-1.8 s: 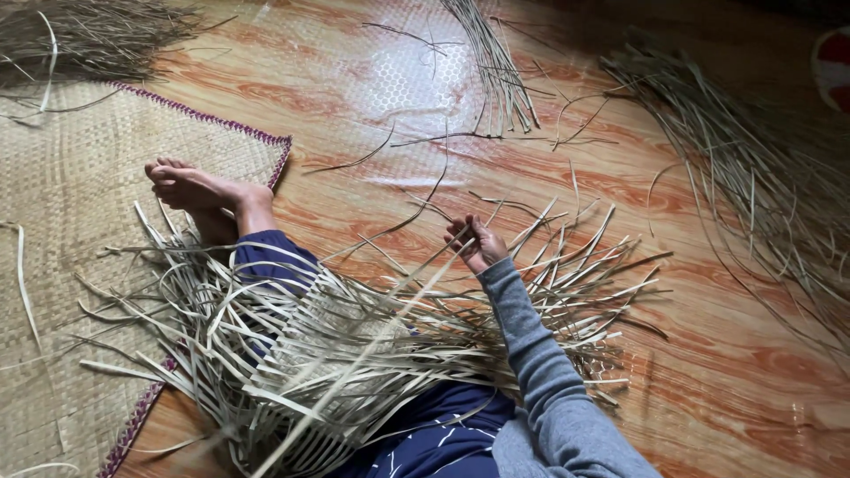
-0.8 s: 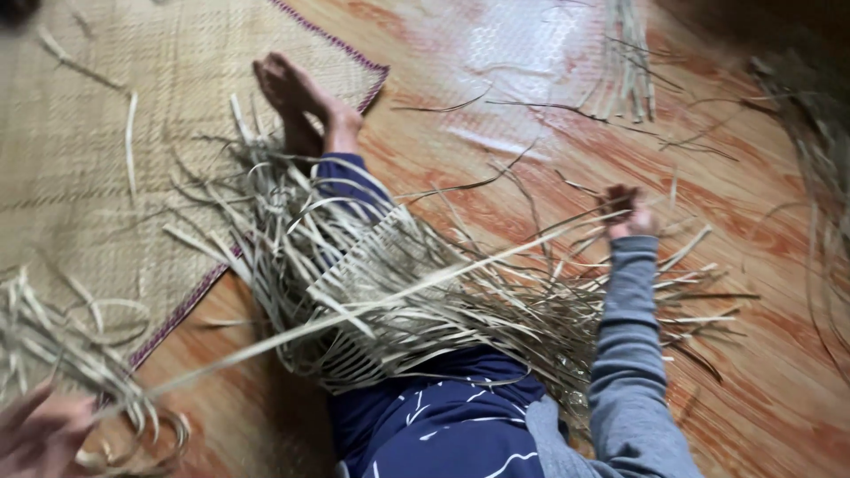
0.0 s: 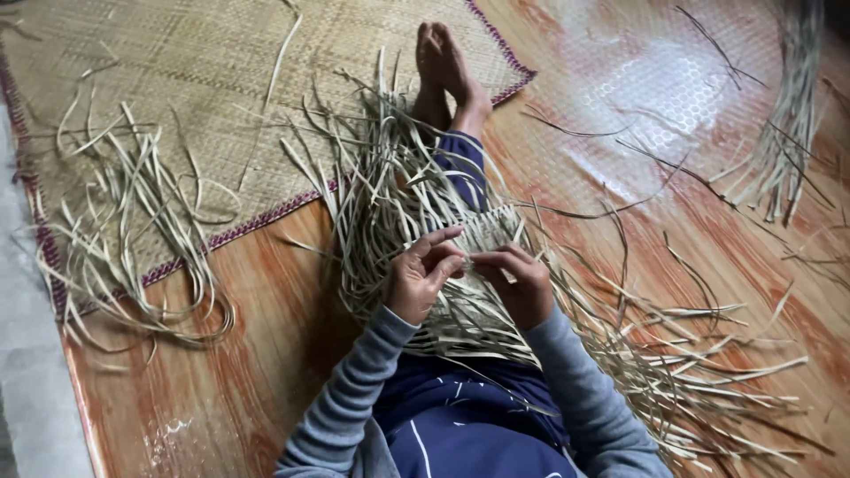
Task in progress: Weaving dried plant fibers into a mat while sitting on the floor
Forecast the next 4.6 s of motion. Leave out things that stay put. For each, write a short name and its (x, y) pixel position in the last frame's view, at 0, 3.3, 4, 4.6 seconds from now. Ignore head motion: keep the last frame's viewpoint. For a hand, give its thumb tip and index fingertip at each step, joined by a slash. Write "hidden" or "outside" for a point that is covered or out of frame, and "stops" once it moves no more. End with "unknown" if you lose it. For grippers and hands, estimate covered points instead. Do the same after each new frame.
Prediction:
long dried fiber strip: (466, 259) (476, 338) (462, 303) (412, 263)
left hand: (460, 256)/(461, 230) (454, 353)/(460, 337) (453, 328)/(452, 316) (243, 294)/(243, 304)
right hand: (472, 265)/(469, 259) (495, 339)/(498, 334) (477, 320)/(468, 304) (634, 231)/(643, 243)

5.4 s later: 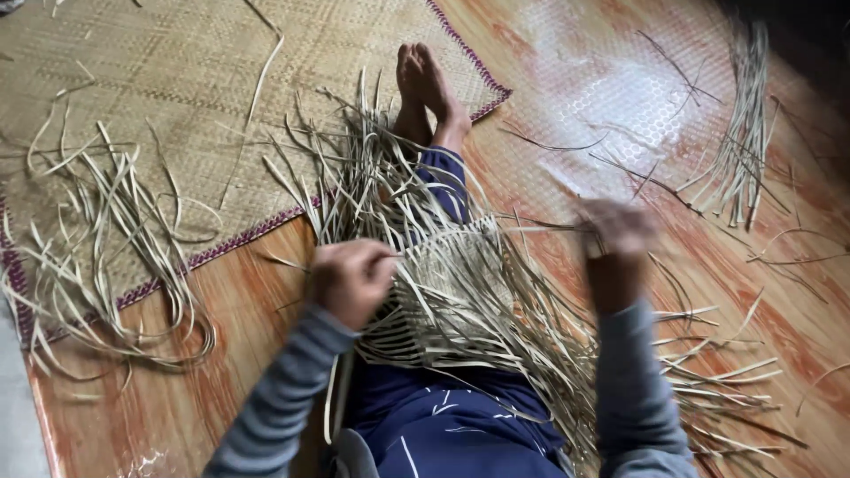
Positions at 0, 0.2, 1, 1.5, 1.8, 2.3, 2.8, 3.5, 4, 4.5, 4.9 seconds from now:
long dried fiber strip: (425, 242) (448, 253) (323, 254) (398, 252) (370, 283) (296, 326) (279, 426) (348, 400) (351, 406) stops
partly woven fiber mat: (454, 281) (454, 281) (454, 281) (454, 281) (454, 281) (454, 281) (454, 281) (454, 281) (426, 285) (431, 283) (432, 287)
left hand: (387, 260)/(390, 258) (442, 261)/(443, 258) (143, 278)/(149, 280) (6, 270)/outside (427, 291)/(421, 264) (39, 377)/(58, 373) (96, 403)/(81, 403) (414, 370)/(411, 366) (413, 368)/(415, 368) (412, 362)/(415, 355) (407, 369)/(417, 351)
right hand: (583, 220)/(588, 201) (452, 265)/(450, 251) (522, 227)/(522, 230) (503, 249)/(496, 247) (437, 275)/(438, 279) (507, 293)/(507, 293) (448, 423)/(440, 410) (476, 369)/(475, 363) (492, 379)/(486, 372) (483, 384)/(480, 373) (489, 371)/(488, 362)

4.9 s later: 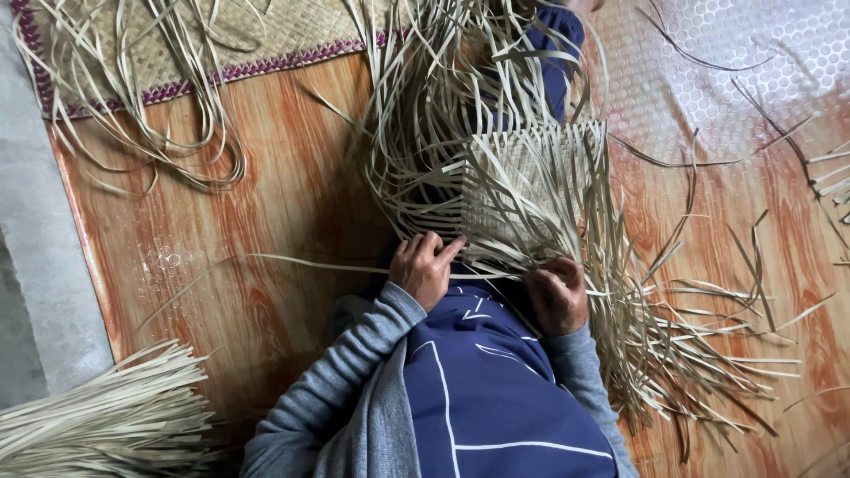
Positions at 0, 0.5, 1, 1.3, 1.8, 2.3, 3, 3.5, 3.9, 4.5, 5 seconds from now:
long dried fiber strip: (381, 271) (384, 265) (386, 268) (386, 273) (384, 278) (383, 283) (380, 290) (380, 292) (382, 292) (383, 287) (385, 282)
left hand: (446, 254)/(464, 240) (455, 257)/(460, 251) (464, 264)/(460, 261) (466, 262)/(463, 258) (466, 264)/(462, 262) (465, 265)/(465, 264) (459, 265)/(456, 263) (463, 273)/(457, 266) (470, 271)/(464, 261) (468, 263)/(472, 255) (468, 261)/(469, 254)
right hand: (529, 282)/(532, 274) (538, 350)/(527, 339) (517, 352)/(514, 344) (511, 345)/(508, 337) (494, 313)/(491, 303) (495, 314)/(492, 304) (494, 273)/(492, 269) (516, 252)/(513, 246) (517, 260)/(516, 254) (511, 279)/(508, 272) (507, 286)/(504, 285)

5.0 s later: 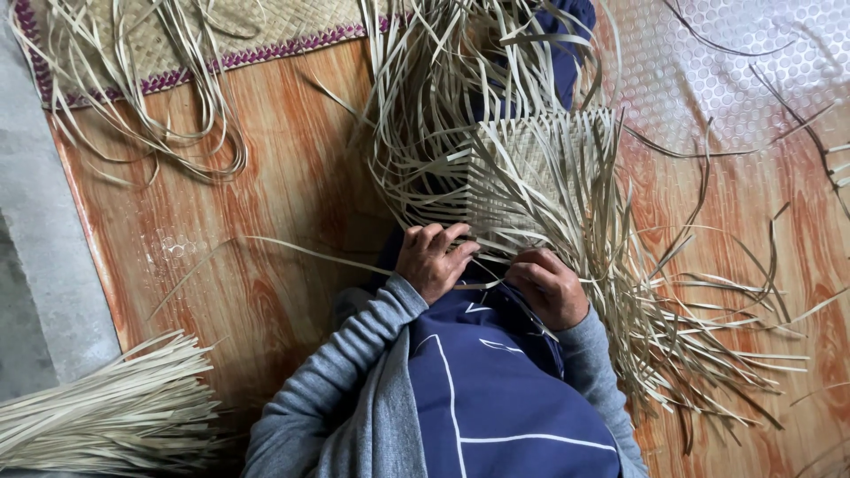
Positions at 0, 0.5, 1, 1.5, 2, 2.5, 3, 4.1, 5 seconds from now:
long dried fiber strip: (388, 272) (385, 271) (382, 268) (370, 266) (427, 268) (420, 267) (423, 266) (470, 261) (444, 71)
partly woven fiber mat: (538, 183) (539, 180) (538, 177) (533, 175) (535, 173) (537, 173) (537, 173) (537, 176) (521, 174)
left hand: (471, 251)/(473, 243) (476, 255)/(473, 238) (477, 237)/(477, 219) (478, 216)/(475, 196) (479, 202)/(475, 181) (482, 185)/(476, 163) (486, 176)/(480, 155) (484, 128)/(486, 115) (354, 14)/outside
right hand: (511, 277)/(509, 275) (513, 275)/(510, 272) (511, 270)/(507, 267) (507, 268)/(505, 264) (505, 268)/(503, 264) (503, 267)/(502, 263) (503, 268)/(503, 263) (574, 274)/(569, 270) (565, 97)/(570, 90)

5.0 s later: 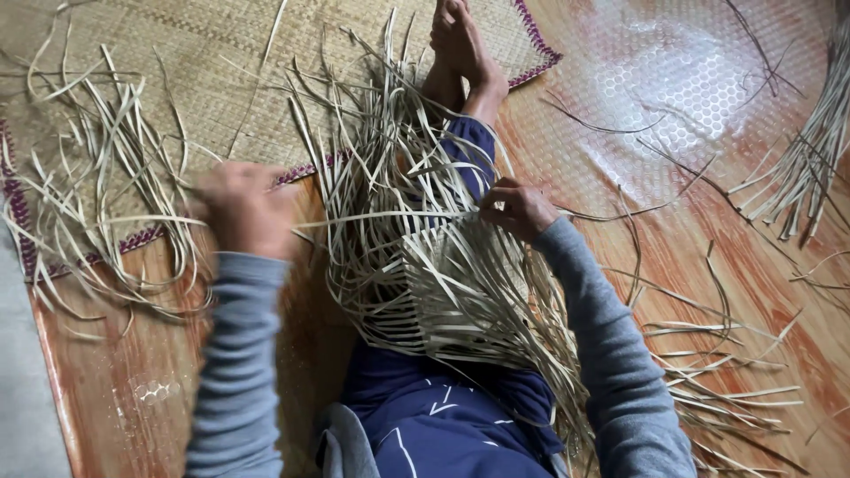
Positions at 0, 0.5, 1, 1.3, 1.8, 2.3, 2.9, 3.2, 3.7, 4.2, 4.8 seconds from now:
long dried fiber strip: (379, 215) (443, 228) (434, 237) (444, 237) (445, 241) (465, 244) (466, 246) (479, 241) (608, 234) (529, 233) (448, 236)
partly woven fiber mat: (465, 281) (462, 287) (466, 287) (468, 287) (468, 288) (474, 290) (479, 286) (479, 282) (477, 286) (486, 280) (462, 287)
left hand: (302, 191)/(284, 177) (434, 224)/(420, 222) (450, 243)/(438, 239) (445, 241)/(438, 239) (446, 248)/(442, 246) (446, 250)/(440, 244) (441, 255)/(434, 252) (430, 257)/(425, 253) (430, 256)/(422, 254) (441, 244)/(432, 242) (444, 236)/(435, 238)
right hand: (481, 215)/(484, 209) (473, 232)/(476, 225) (470, 242)/(472, 236) (470, 244)/(473, 237) (467, 244)/(471, 238) (495, 247)/(491, 222) (499, 257)/(504, 250) (617, 202)/(599, 197) outside (723, 154)/(749, 145) (473, 240)/(456, 246)

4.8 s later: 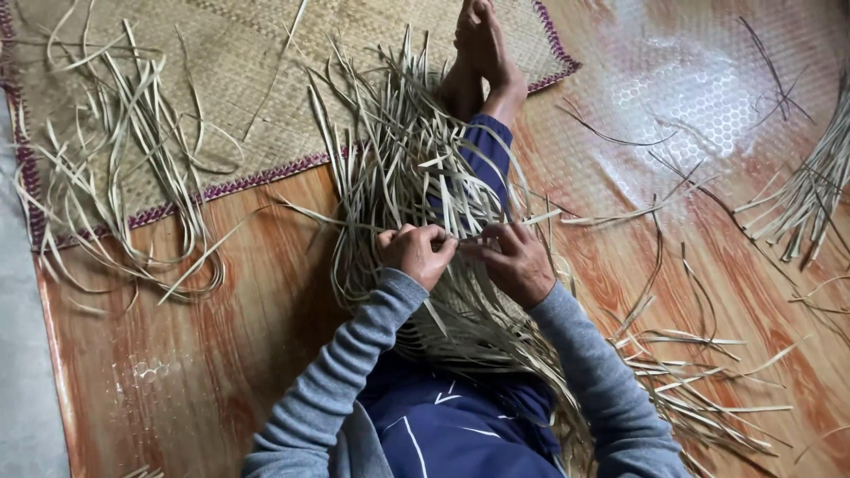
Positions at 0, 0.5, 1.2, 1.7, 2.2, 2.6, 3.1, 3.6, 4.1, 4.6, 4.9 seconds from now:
right hand: (483, 246)/(467, 251) (464, 235)/(463, 231) (470, 255)/(465, 253) (465, 227)/(463, 228) (465, 224)/(464, 220) (465, 234)/(464, 236) (470, 259)/(470, 262) (466, 223)/(469, 228) (483, 237)/(473, 228) (482, 259)/(482, 266) (479, 227)/(478, 230)

